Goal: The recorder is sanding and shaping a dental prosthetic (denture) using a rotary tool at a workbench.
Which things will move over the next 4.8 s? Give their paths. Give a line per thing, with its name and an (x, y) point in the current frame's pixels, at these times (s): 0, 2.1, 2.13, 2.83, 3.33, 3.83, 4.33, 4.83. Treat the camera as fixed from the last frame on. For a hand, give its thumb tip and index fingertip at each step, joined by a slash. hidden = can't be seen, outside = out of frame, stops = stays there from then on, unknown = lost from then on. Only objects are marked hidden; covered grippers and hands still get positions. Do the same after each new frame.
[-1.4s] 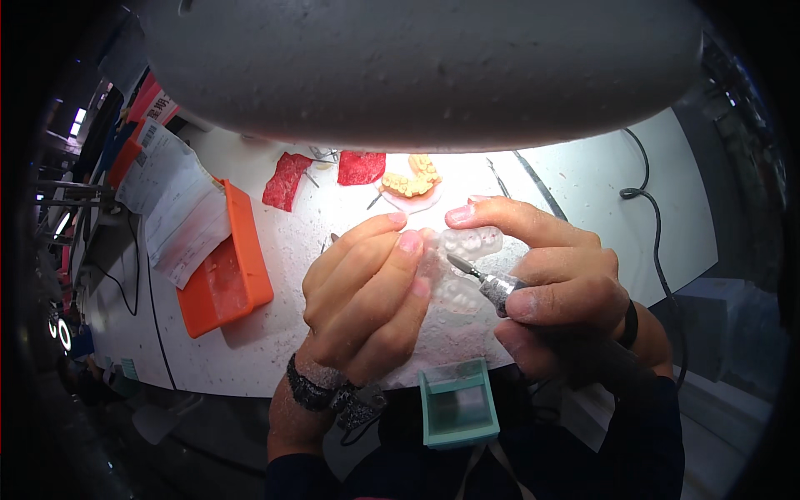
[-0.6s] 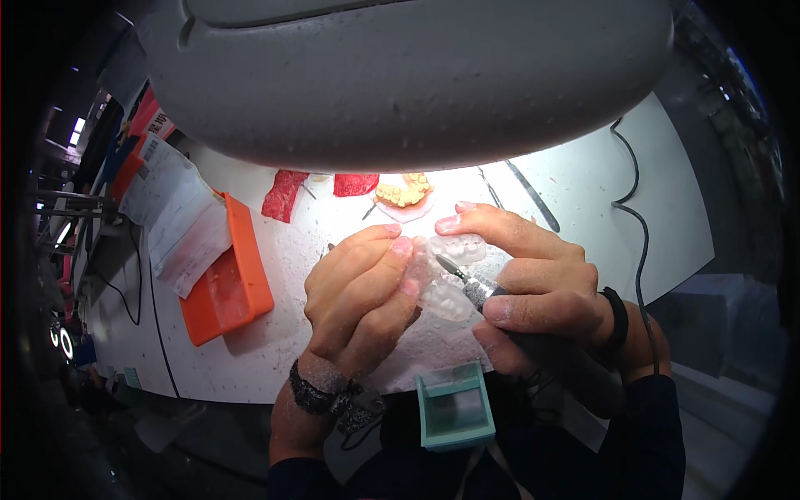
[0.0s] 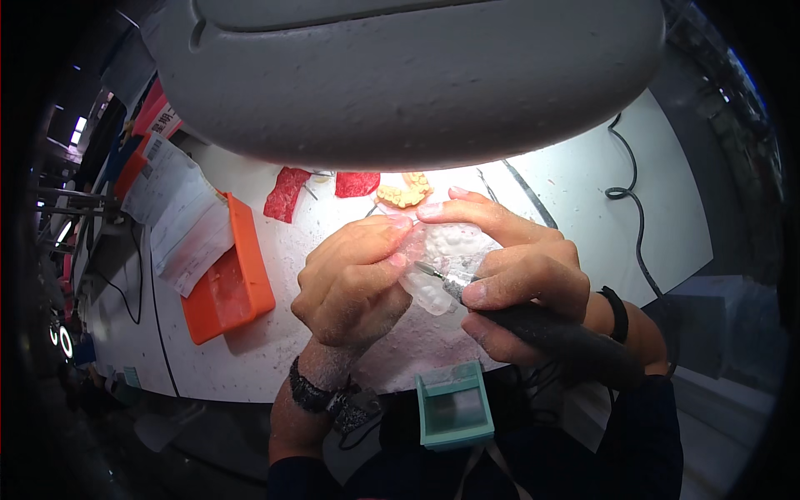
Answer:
clear dental prosthetic: (425, 260) (426, 262) (426, 262) (412, 245) (409, 235) (413, 237) (408, 234) (418, 238)
dark gray rotary handpiece: (540, 327) (518, 339) (521, 339) (533, 325) (515, 330) (524, 327) (504, 332) (562, 227)
left hand: (420, 251)/(401, 257) (416, 253)/(404, 263) (416, 252)/(403, 262) (422, 242)/(381, 240) (420, 236)/(377, 238) (426, 249)/(378, 241) (414, 244)/(375, 239) (418, 221)/(395, 210)
right hand: (476, 303)/(476, 284) (469, 306)/(474, 294) (466, 306)/(468, 297) (474, 303)/(493, 286) (453, 297)/(462, 288) (456, 306)/(478, 288) (445, 286)/(454, 278) (470, 230)/(481, 165)

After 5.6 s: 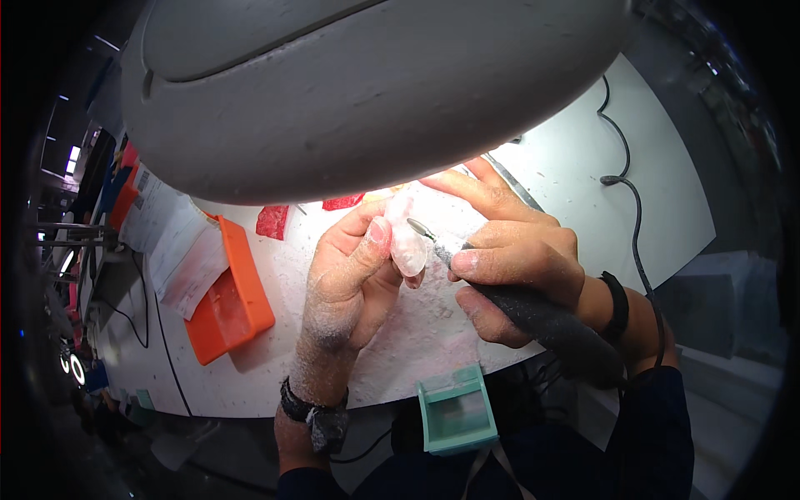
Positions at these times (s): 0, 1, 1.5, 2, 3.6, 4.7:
clear dental prosthetic: (404, 234) (401, 230) (399, 226) (396, 220) (378, 224) (392, 225)
dark gray rotary handpiece: (531, 312) (522, 315) (527, 304) (507, 320) (550, 276) (524, 295)
left hand: (374, 218)/(412, 195) (366, 216)/(408, 195) (363, 214)/(411, 195) (359, 214)/(390, 190) (403, 234)/(399, 227) (383, 234)/(372, 217)
right hand: (466, 279)/(460, 260) (454, 269)/(456, 263) (454, 278)/(453, 259) (440, 293)/(444, 279) (486, 265)/(506, 202) (457, 257)/(461, 246)

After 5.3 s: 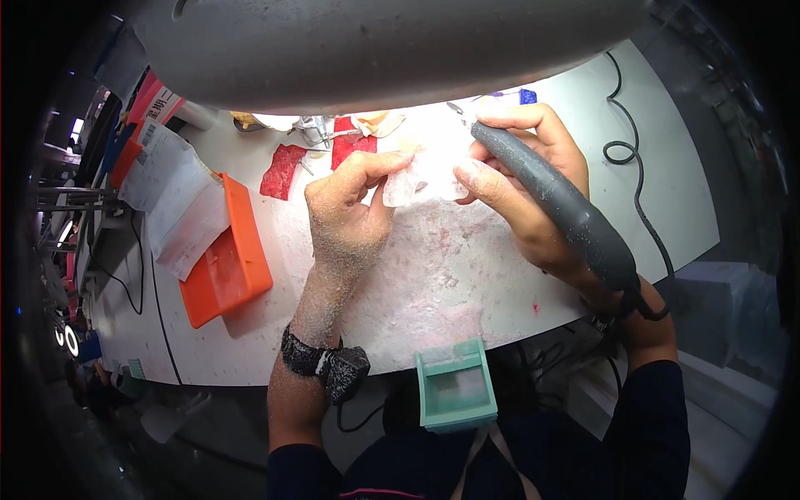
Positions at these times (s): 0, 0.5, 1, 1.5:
dark gray rotary handpiece: (556, 197) (560, 169) (550, 262) (550, 270)
right hand: (465, 167)/(482, 126) (470, 163)/(476, 112) (482, 237)/(473, 207) (489, 232)/(477, 203)

